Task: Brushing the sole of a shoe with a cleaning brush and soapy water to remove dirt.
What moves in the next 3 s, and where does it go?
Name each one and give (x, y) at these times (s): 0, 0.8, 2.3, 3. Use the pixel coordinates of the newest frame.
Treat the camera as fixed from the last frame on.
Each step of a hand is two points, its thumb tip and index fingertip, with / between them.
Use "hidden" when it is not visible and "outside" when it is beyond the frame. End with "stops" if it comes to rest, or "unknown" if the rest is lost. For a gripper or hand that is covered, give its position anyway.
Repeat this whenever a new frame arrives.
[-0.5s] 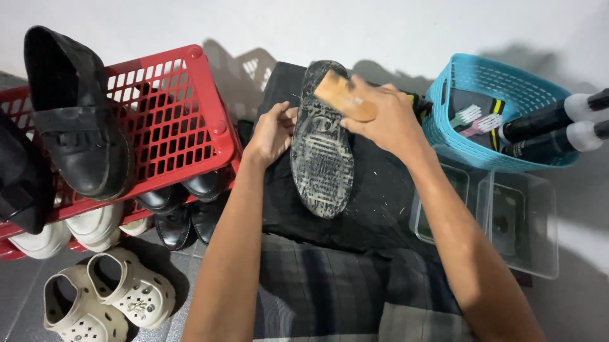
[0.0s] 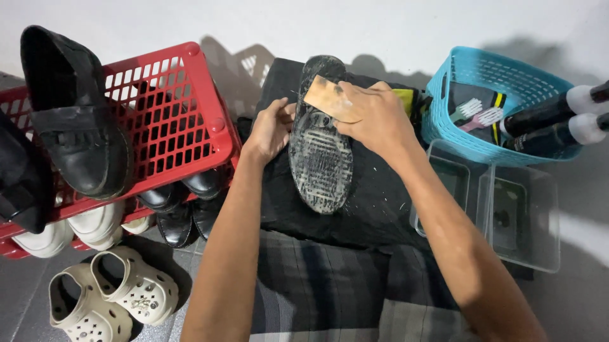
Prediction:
wooden cleaning brush: (332, 101) (325, 110) (357, 134) (353, 125)
left hand: (287, 102)/(298, 113) (296, 100)/(300, 112) (298, 98)/(304, 105) (302, 101)/(306, 107)
right hand: (329, 124)/(346, 100) (325, 136)/(332, 104) (363, 162)/(362, 124) (355, 150)/(361, 117)

